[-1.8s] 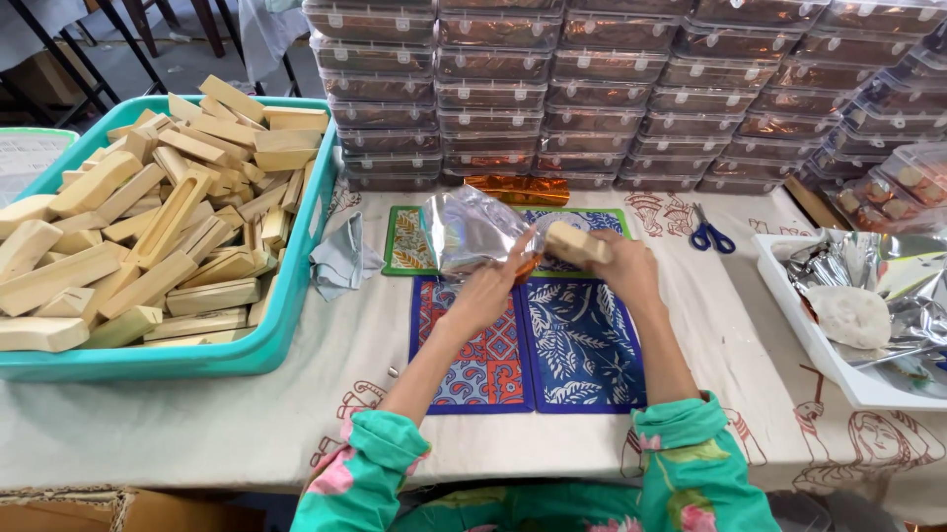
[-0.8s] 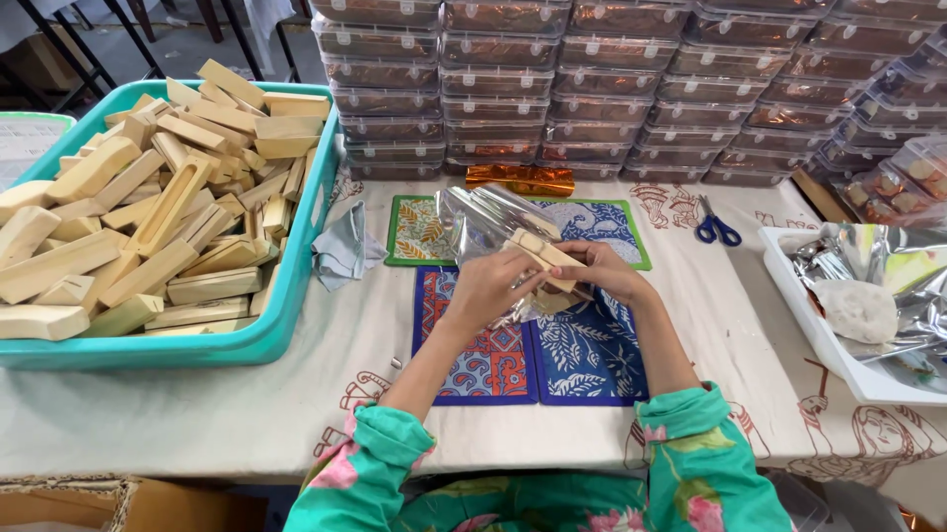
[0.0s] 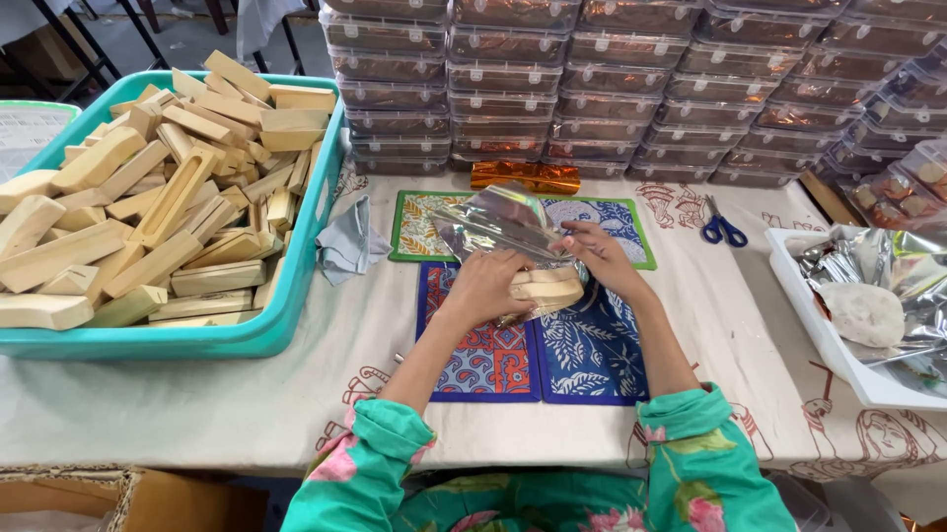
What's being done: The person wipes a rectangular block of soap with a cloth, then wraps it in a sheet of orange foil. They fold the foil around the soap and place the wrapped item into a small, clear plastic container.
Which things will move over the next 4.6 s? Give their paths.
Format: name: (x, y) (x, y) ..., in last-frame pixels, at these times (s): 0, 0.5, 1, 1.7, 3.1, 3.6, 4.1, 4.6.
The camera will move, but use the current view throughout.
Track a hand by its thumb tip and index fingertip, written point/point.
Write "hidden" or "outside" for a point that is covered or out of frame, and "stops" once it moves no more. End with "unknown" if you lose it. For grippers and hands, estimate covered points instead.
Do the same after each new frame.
stack of pale rectangular blocks: (545, 287) (542, 282) (536, 280) (545, 274) (541, 266) (535, 267) hidden hidden
orange and silver foil sheet: (511, 236) (520, 241) (512, 242) (509, 241) (514, 240) (517, 255) (518, 255) (531, 260)
left hand: (533, 307)/(528, 270) (528, 301)/(521, 263) (528, 298)/(520, 264) (540, 316)/(533, 301) (523, 274)/(521, 262) (518, 268)/(515, 263) (516, 263)/(515, 257) (526, 263)/(526, 258)
right hand: (566, 241)/(553, 238) (572, 256)/(575, 256) (545, 289)/(534, 247) (548, 302)/(544, 260) (550, 281)/(543, 255) (550, 276)/(540, 257) (548, 266)/(543, 268) (552, 263)/(547, 270)

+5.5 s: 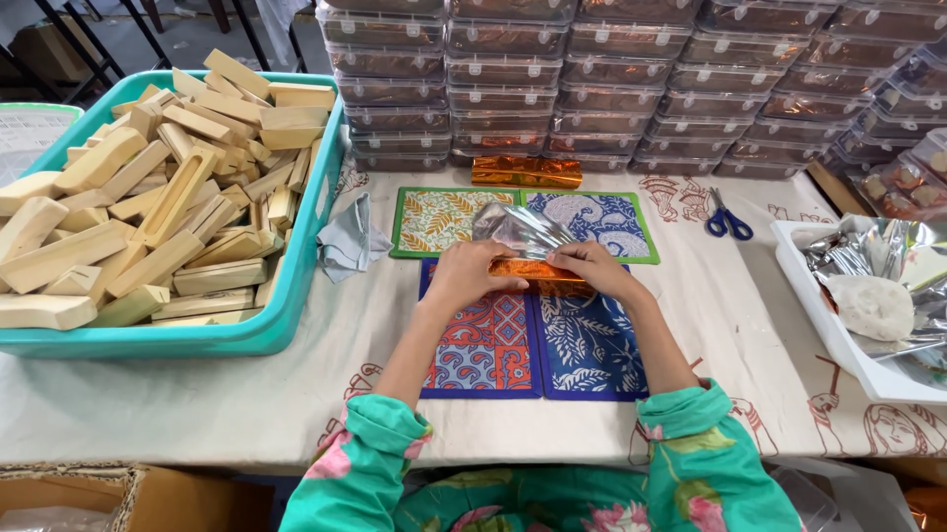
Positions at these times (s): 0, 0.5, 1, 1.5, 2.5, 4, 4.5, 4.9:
left hand: (527, 287)/(510, 257) (524, 289)/(505, 261) (532, 302)/(537, 255) (533, 292)/(534, 250) (491, 240)/(493, 229) (509, 257)/(475, 212) (511, 260)/(479, 200) (508, 258)/(501, 243)
right hand: (550, 257)/(549, 271) (547, 255)/(544, 268) (547, 255)/(542, 267) (557, 240)/(556, 235) (542, 294)/(537, 250) (545, 301)/(540, 253) (552, 266)/(557, 215) (556, 271)/(551, 240)

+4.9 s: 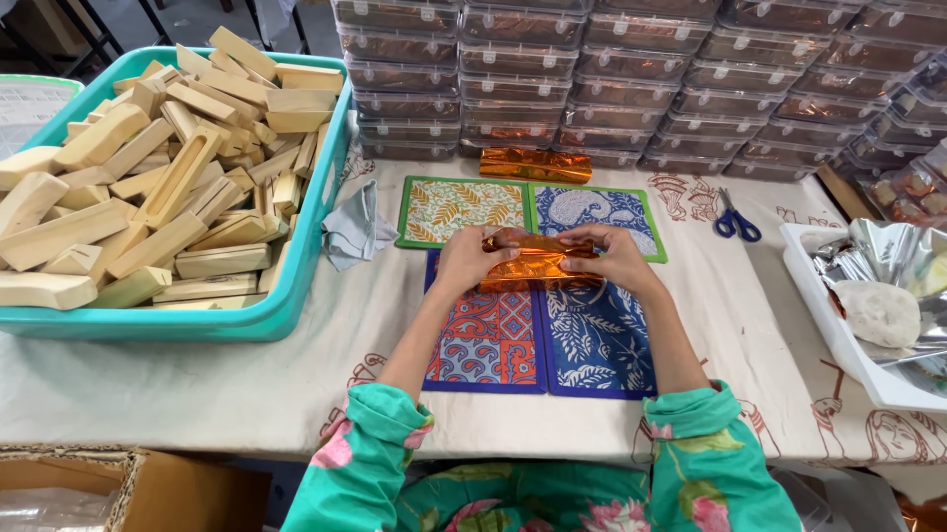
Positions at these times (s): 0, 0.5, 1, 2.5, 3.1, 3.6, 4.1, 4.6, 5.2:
orange and silver foil sheet: (539, 262) (550, 269) (547, 269) (543, 261) (538, 259) (541, 258) (548, 180) (543, 164) (526, 158)
left hand: (516, 253)/(509, 238) (540, 288)/(540, 249) (536, 266)/(528, 254) (521, 256)/(515, 245) (520, 255)/(512, 246) (522, 250)/(517, 242) (532, 165)/(529, 168) (524, 152)/(517, 147) (530, 179)/(516, 163)
right hand: (564, 267)/(560, 236) (563, 266)/(558, 236) (565, 272)/(559, 250) (583, 235)/(589, 224) (563, 251)/(560, 237) (569, 243)/(562, 235) (577, 170)/(572, 167) (566, 154)/(569, 150) (540, 163)/(548, 147)

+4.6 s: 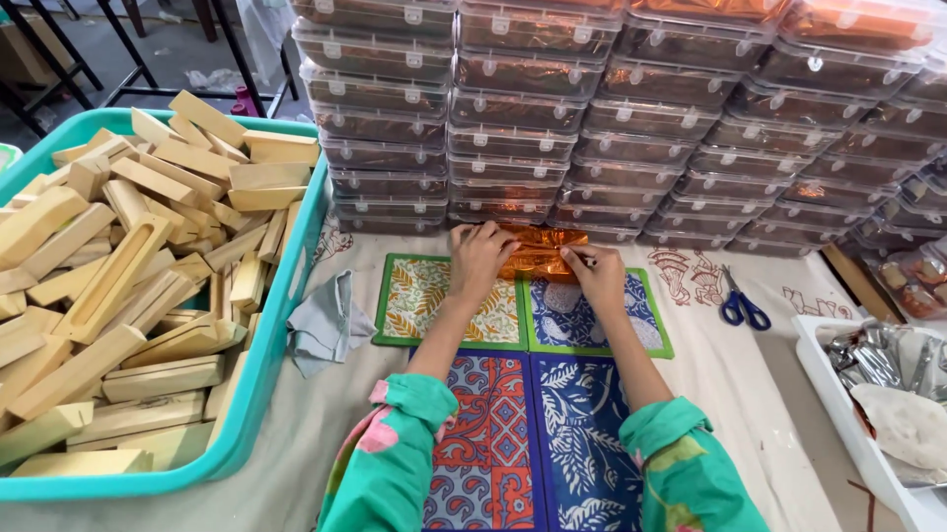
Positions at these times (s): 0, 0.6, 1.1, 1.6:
orange and silver foil sheet: (539, 259) (522, 256) (536, 263) (539, 288)
left hand: (518, 245)/(512, 239) (526, 279)/(511, 260) (500, 249)/(488, 252) (501, 291)/(487, 294)
right hand: (564, 251)/(567, 245) (536, 264)/(545, 244) (584, 256)/(599, 239) (525, 319)/(544, 280)

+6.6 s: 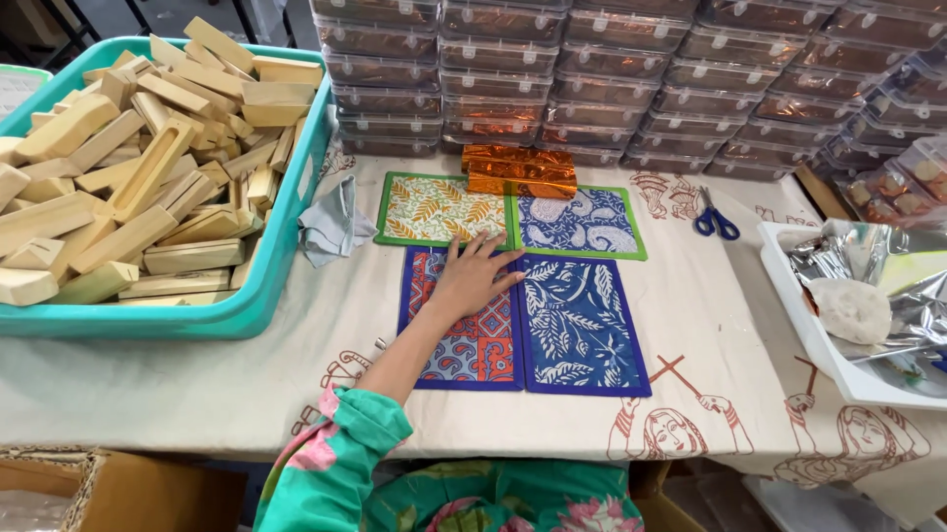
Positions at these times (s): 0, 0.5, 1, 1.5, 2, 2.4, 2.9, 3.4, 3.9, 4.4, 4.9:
clear plastic container with hinged lid: hidden hidden hidden hidden (498, 278) (499, 271) (499, 271) (499, 271) (499, 271) (499, 271) (503, 259)
pale grey wiping cloth: (333, 223) (333, 223) (333, 223) (333, 223) (333, 223) (333, 223) (333, 223) (399, 181) (492, 218) (516, 215) (529, 274)
left hand: (520, 276)/(521, 249) (520, 277)/(521, 250) (519, 276)/(521, 249) (520, 274)/(521, 246) (447, 202)/(441, 184) (486, 243)/(484, 220) (435, 211)/(417, 181) (426, 193)/(415, 180) (477, 210)/(475, 186) (520, 246)/(497, 181) (469, 209)/(460, 200)

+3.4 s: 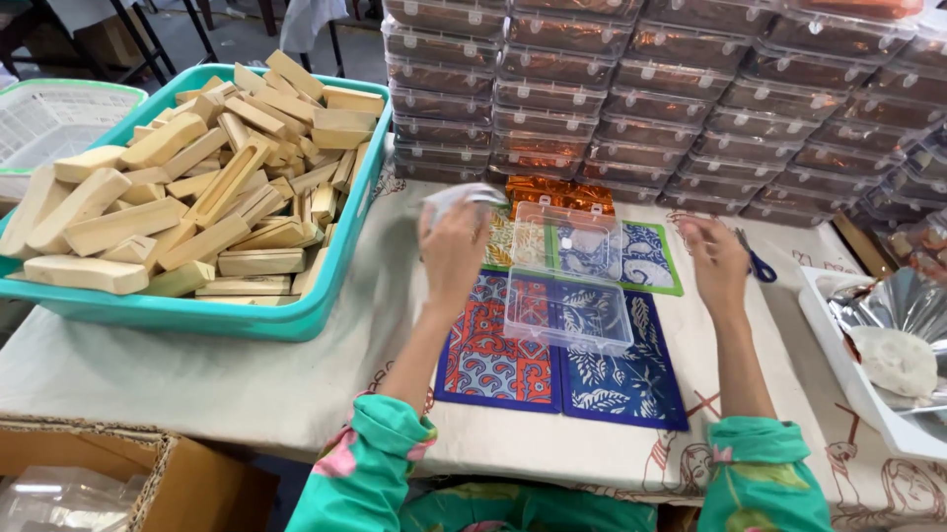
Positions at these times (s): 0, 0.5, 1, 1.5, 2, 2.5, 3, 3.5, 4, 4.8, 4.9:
pale grey wiping cloth: (460, 202) (549, 243) (571, 243) (578, 301) (575, 310) (533, 308) (538, 314) (587, 316) (540, 307) (602, 315) (597, 321)
left hand: (483, 216)/(473, 202) (535, 234)/(535, 212) (571, 273)/(555, 209) (524, 233)/(516, 224) (520, 268)/(521, 238) (519, 259)/(524, 237) (518, 264)/(524, 240) (516, 271)/(525, 236) (523, 261)/(529, 235) (521, 265)/(528, 236) (519, 267)/(528, 236)
right hand: (687, 230)/(685, 221) (577, 269)/(583, 240) (595, 242)/(591, 231) (599, 273)/(598, 252) (574, 314)/(570, 296) (544, 289)/(528, 281) (540, 323)/(524, 323) (602, 333)/(585, 332) (539, 301)/(525, 299) (607, 308)/(600, 307) (606, 323)/(599, 321)

